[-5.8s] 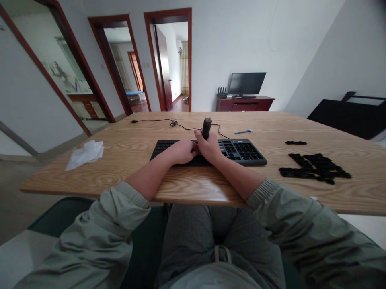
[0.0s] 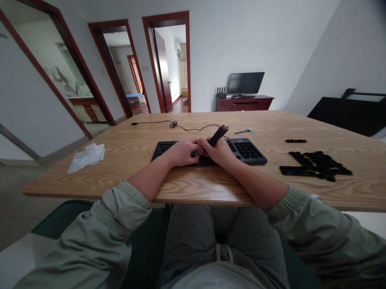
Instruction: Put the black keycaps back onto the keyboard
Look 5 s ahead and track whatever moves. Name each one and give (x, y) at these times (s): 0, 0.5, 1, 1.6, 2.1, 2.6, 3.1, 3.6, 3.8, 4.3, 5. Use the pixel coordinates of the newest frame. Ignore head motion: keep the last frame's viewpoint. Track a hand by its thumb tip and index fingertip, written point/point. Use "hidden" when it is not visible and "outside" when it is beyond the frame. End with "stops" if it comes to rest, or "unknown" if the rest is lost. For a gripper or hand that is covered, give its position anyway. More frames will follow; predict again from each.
black handheld keycap puller tool: (217, 136) (215, 137) (220, 134) (214, 133) (210, 134) (214, 134) (211, 130) (207, 129) (204, 130) (205, 138) (208, 136)
left hand: (196, 158)/(198, 159) (196, 156)/(198, 157) (198, 156)/(200, 157) (197, 155)/(199, 156) (198, 156)/(199, 157) (201, 156)/(201, 158) (199, 157)/(202, 155) (204, 156)/(203, 154) (204, 155)/(202, 154) (197, 147)/(193, 141) (201, 161)/(202, 152)
right hand: (199, 140)/(201, 150) (198, 141)/(201, 150) (207, 134)/(205, 143) (202, 136)/(204, 144) (198, 142)/(201, 146) (203, 144)/(204, 145) (201, 137)/(204, 139) (198, 135)/(201, 139) (197, 137)/(196, 139) (204, 116)/(207, 124) (215, 120)/(214, 126)

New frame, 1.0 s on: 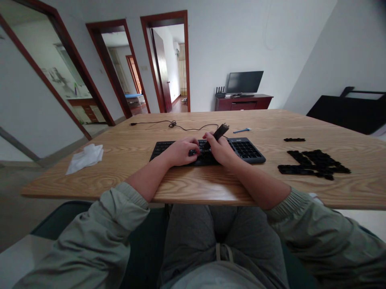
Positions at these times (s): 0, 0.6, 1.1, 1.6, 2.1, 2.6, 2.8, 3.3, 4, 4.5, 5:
black handheld keycap puller tool: (218, 134) (212, 133) (208, 134) (212, 134) (209, 130) (205, 129) (202, 129) (203, 137) (206, 136) (205, 136) (202, 137)
left hand: (196, 156)/(199, 157) (196, 155)/(197, 156) (197, 156)/(198, 157) (199, 156)/(199, 157) (198, 157)/(200, 155) (203, 156)/(201, 154) (203, 154)/(201, 154) (195, 147)/(191, 141) (200, 160)/(201, 152) (201, 160)/(201, 153) (200, 157)/(203, 154)
right hand: (205, 133)/(203, 142) (200, 135)/(203, 144) (196, 141)/(199, 145) (201, 144)/(202, 144) (199, 137)/(202, 139) (196, 135)/(199, 139) (195, 137)/(194, 138) (202, 116)/(204, 123) (213, 119)/(212, 125) stops

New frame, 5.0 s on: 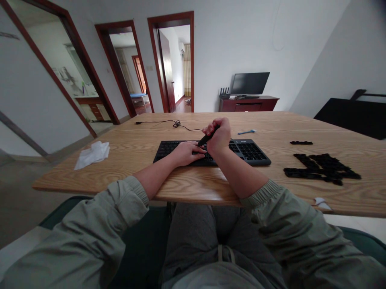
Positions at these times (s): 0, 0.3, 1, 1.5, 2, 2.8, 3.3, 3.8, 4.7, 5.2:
black handheld keycap puller tool: (207, 137) (208, 137) (209, 133) (213, 133) (231, 122) (273, 116) (288, 117) (302, 118) (206, 135) (209, 136)
black keycap: hidden hidden hidden hidden (218, 124) (263, 119) (289, 142) stops
left hand: (205, 157)/(207, 154) (204, 157)/(207, 155) (204, 156)/(208, 154) (204, 156)/(206, 149) (204, 146)/(206, 145) (204, 139)/(203, 140) (203, 142)/(202, 143) (202, 140)/(201, 141) (195, 151)/(193, 147) (196, 156)/(196, 156)
right hand: (219, 117)/(218, 127) (220, 118)/(219, 127) (223, 109)/(221, 123) (225, 111)/(223, 123) (218, 123)/(218, 124) (267, 118)/(263, 120) (292, 138)/(290, 134) (294, 120)/(292, 117) (205, 124)/(207, 123) (208, 122)/(210, 121)

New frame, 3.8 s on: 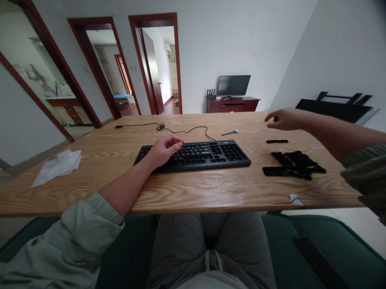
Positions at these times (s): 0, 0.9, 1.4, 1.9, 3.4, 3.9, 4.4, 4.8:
black handheld keycap puller tool: (276, 119) (184, 140) (188, 140) (188, 140) (191, 139) (192, 139) stops
left hand: (183, 145)/(183, 144) (176, 156)/(174, 152) (178, 161)/(179, 160) (179, 162)/(179, 162) (180, 160)/(183, 161) stops
right hand: (269, 121)/(268, 119) (181, 128)/(185, 127) (186, 126)/(189, 125) (185, 130)/(188, 130) (183, 143)/(186, 143) stops

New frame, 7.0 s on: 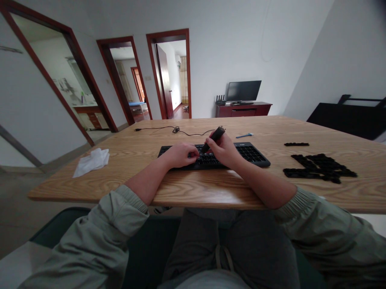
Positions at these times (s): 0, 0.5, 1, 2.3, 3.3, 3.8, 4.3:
right hand: (205, 139)/(209, 141) (205, 141)/(208, 143) (204, 142)/(208, 142) (205, 145)/(209, 144) (202, 150)/(204, 148) stops

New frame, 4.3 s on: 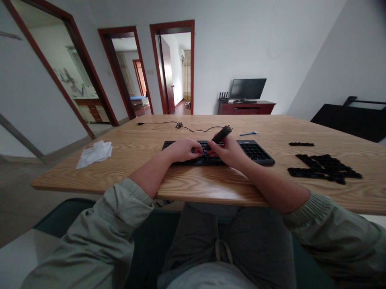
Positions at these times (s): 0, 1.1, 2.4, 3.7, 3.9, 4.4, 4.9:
black handheld keycap puller tool: (220, 136) (222, 136) (210, 134) (228, 142) (227, 143) (226, 147) (222, 144)
left hand: (198, 155)/(201, 155) (199, 148)/(198, 147) (199, 154)/(201, 154) (201, 155)/(202, 155) (201, 155)/(202, 155) (202, 155)/(202, 155) (205, 154)/(207, 150)
right hand: (207, 143)/(210, 144) (208, 144)/(213, 143) (204, 144)/(206, 140) (215, 152)/(215, 145) (215, 155)/(214, 147) (214, 157)/(212, 151) (211, 153)/(209, 150)

